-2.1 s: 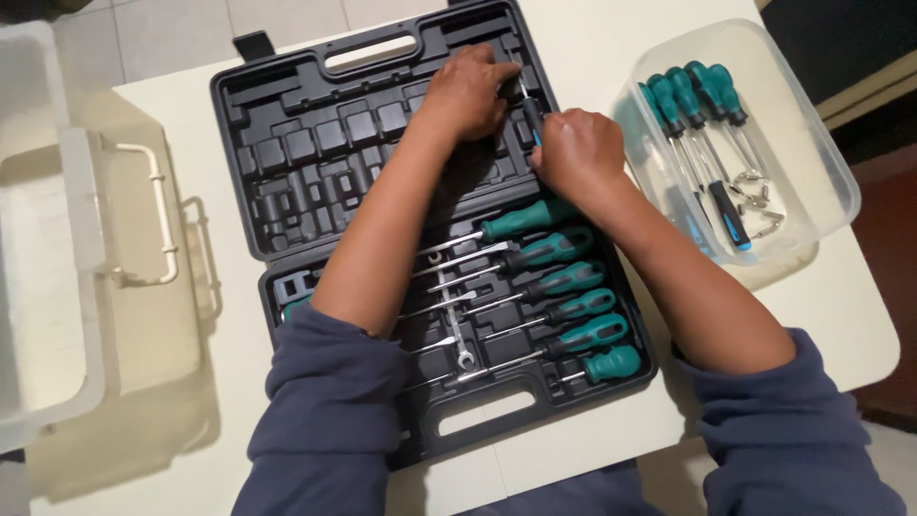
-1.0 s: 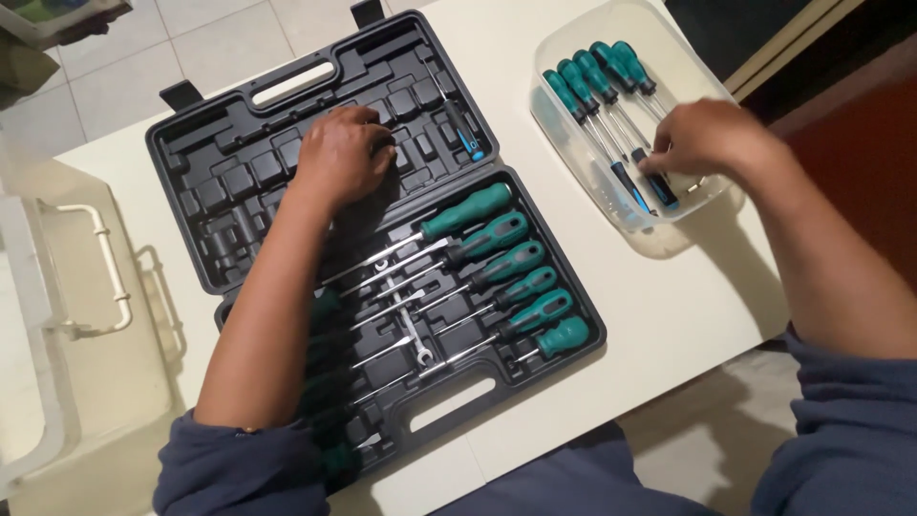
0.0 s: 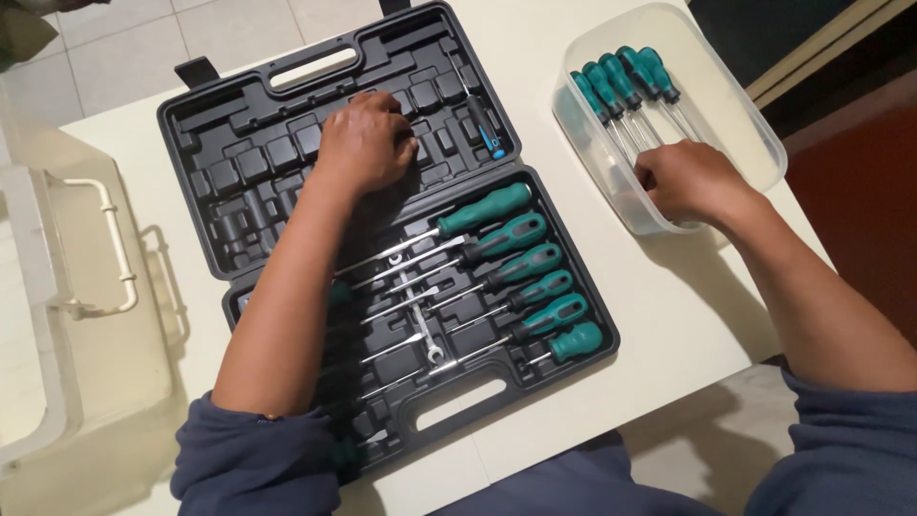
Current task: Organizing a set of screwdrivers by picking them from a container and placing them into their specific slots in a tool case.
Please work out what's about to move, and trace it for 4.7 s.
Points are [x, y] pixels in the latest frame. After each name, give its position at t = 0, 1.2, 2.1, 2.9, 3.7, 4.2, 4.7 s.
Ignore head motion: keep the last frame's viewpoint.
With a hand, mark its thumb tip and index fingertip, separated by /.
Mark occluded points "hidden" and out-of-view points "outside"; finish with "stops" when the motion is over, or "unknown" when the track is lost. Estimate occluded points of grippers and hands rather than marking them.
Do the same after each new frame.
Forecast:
black and blue handled pick tool: hidden [650, 149] [479, 123] [400, 136] stops
left hand: [419, 142]/[406, 133] [412, 153]/[404, 135] [352, 143]/[349, 124] [350, 138]/[356, 95] [376, 138]/[382, 91] stops
right hand: [657, 194]/[644, 193] [662, 178]/[672, 176] [498, 154]/[501, 132] [400, 153]/[407, 132] [402, 159]/[413, 145] [397, 172]/[403, 144] [398, 171]/[408, 139]

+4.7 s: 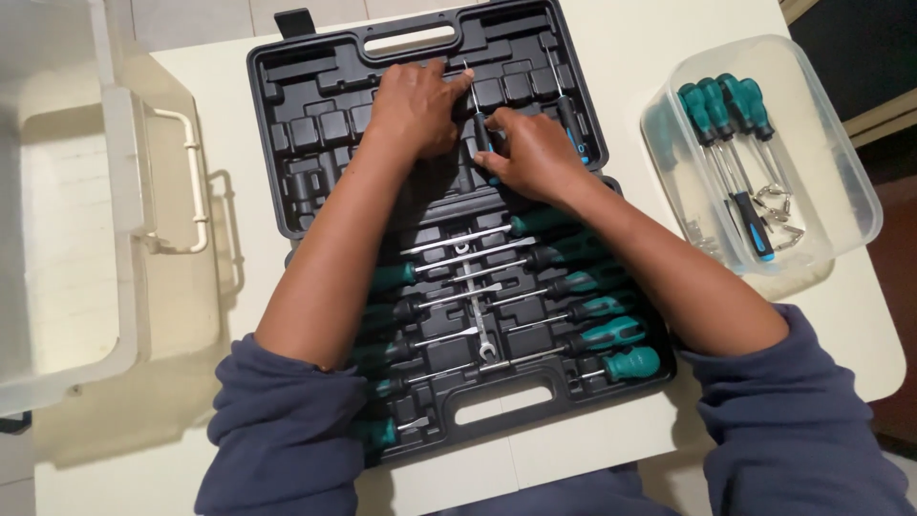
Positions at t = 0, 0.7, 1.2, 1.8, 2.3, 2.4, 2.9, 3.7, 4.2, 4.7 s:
left hand: [458, 127]/[471, 71] [461, 125]/[470, 74] [457, 118]/[469, 79] [463, 120]/[459, 92] [459, 120]/[456, 96] [463, 120]/[455, 97] [458, 121]/[457, 94] [460, 123]/[452, 100] [464, 122]/[455, 97] [447, 118]/[458, 91]
right hand: [475, 159]/[490, 128] [478, 158]/[480, 116] [478, 162]/[479, 116] [479, 159]/[485, 123] [489, 149]/[489, 150] [486, 153]/[488, 145] [481, 169]/[480, 108] [490, 159]/[490, 142] [483, 167]/[479, 117] [479, 171]/[509, 164]

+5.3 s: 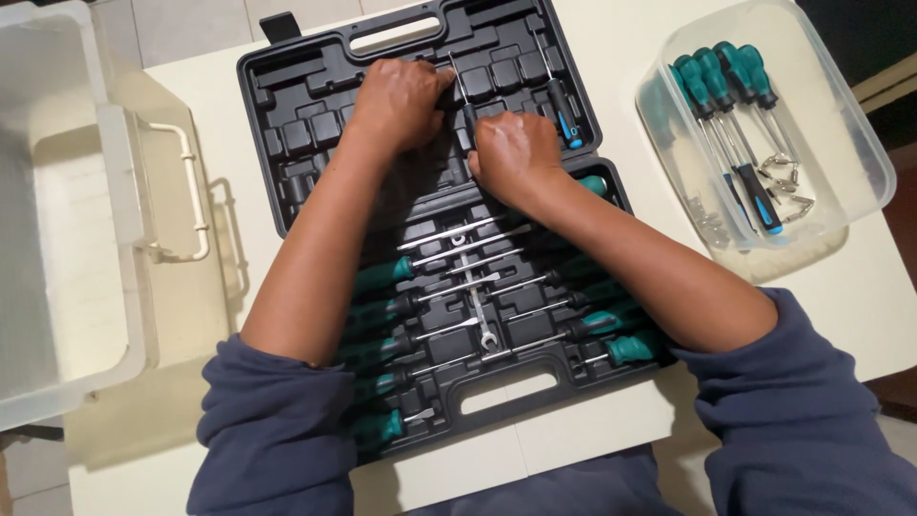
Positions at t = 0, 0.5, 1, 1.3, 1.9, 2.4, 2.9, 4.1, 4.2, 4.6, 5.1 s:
black and blue handled pick tool: [468, 110] [468, 108] [469, 112] [469, 114] [467, 112] [468, 112] [467, 114] [480, 144] stops
black and blue handled angled pick: [745, 171] [745, 171] [745, 171] [745, 171] [745, 171] [746, 174] [787, 140] [531, 92] stops
left hand: [436, 114]/[443, 86] [437, 112]/[453, 70] [473, 114]/[454, 70] [484, 121]/[447, 78] [489, 114]/[452, 59] [492, 116]/[450, 65] [488, 115]/[449, 62] [481, 118]/[438, 87] [482, 119]/[438, 88] [473, 89]/[445, 71] [506, 81]/[510, 75]
right hand: [474, 153]/[493, 149] [472, 152]/[499, 154] [479, 153]/[504, 156] [477, 156]/[502, 157] [730, 121]/[738, 128] [735, 185]/[756, 176] [777, 151]/[786, 141] [534, 95]/[540, 85] [531, 97]/[538, 85] [524, 105]/[527, 91] [525, 106]/[528, 92]

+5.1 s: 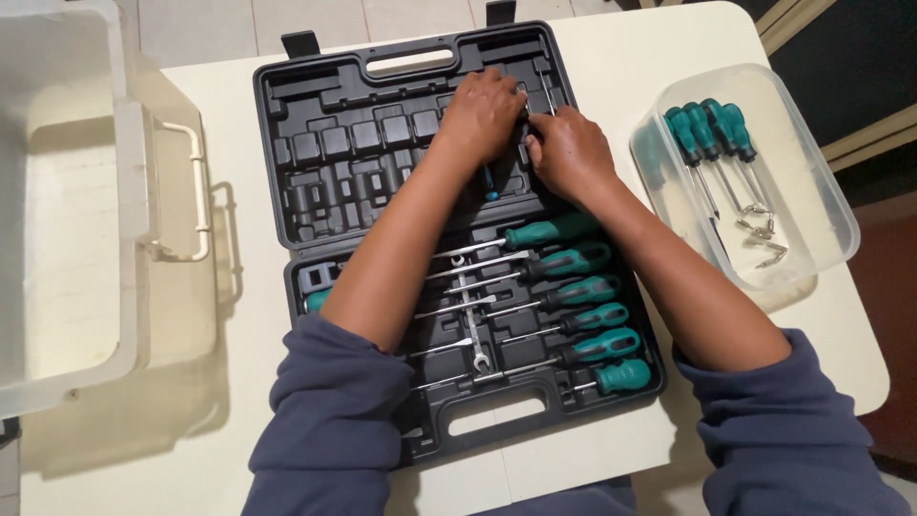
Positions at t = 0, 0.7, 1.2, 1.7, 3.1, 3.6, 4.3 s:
right hand: [531, 138]/[534, 126] [527, 141]/[530, 122] [526, 142]/[533, 110] [540, 169]/[544, 134] [538, 169]/[537, 137] [539, 172]/[541, 146] [535, 170]/[539, 137]

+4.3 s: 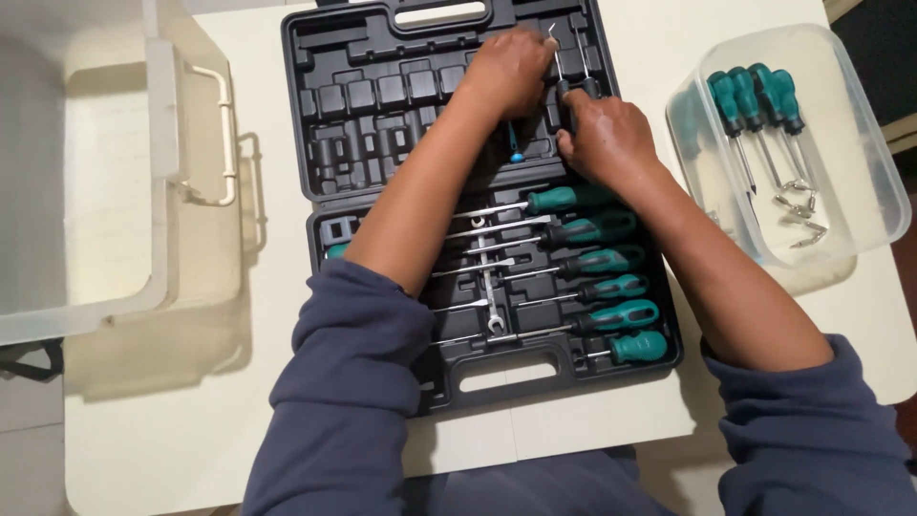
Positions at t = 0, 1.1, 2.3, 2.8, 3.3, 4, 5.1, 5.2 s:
left hand: [536, 81]/[546, 56] [532, 127]/[531, 122] [544, 134]/[536, 124] [547, 136]/[534, 126] [574, 145]/[572, 98] [583, 173]/[573, 114] stops
right hand: [564, 134]/[570, 100] [559, 121]/[573, 103] [558, 116]/[559, 73] [558, 115]/[561, 79] [569, 62]/[569, 64] [550, 51]/[563, 54] stops

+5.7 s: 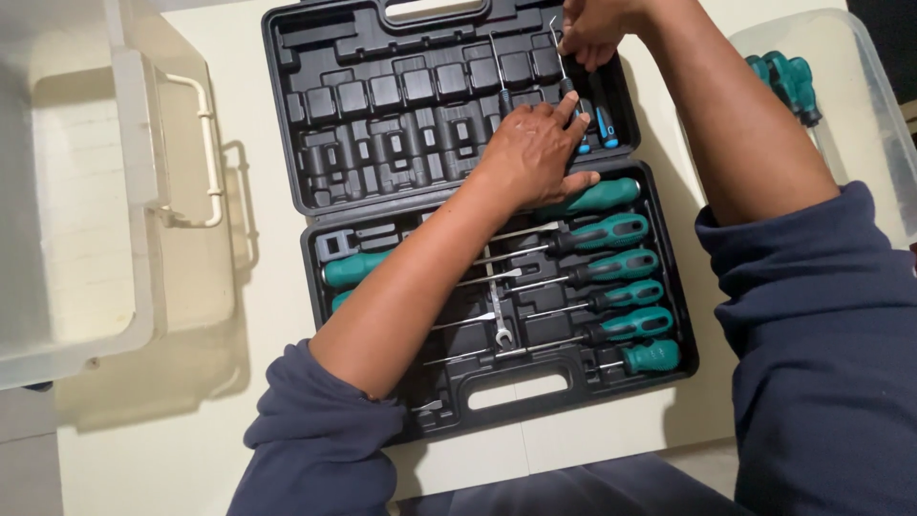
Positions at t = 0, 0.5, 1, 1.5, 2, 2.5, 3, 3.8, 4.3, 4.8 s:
black and blue handled pick tool: hidden hidden hidden hidden [767, 200] [767, 200] [767, 200] [785, 198] [807, 115] [564, 94]
left hand: [599, 177]/[585, 116] [598, 179]/[586, 119] [603, 184]/[591, 119] [596, 182]/[583, 118] [597, 180]/[586, 117] [587, 186]/[578, 120] [592, 183]/[592, 124] [592, 181]/[585, 124] [588, 181]/[583, 127] [518, 111]/[508, 75]
right hand: [556, 47]/[567, 47] [556, 51]/[570, 55] [561, 52]/[572, 55] [619, 30]/[632, 28] [635, 86]/[643, 73] [730, 122]/[740, 111] [823, 147]/[822, 145] [775, 212]/[789, 215] [796, 144]/[794, 126] [566, 110]/[578, 106]

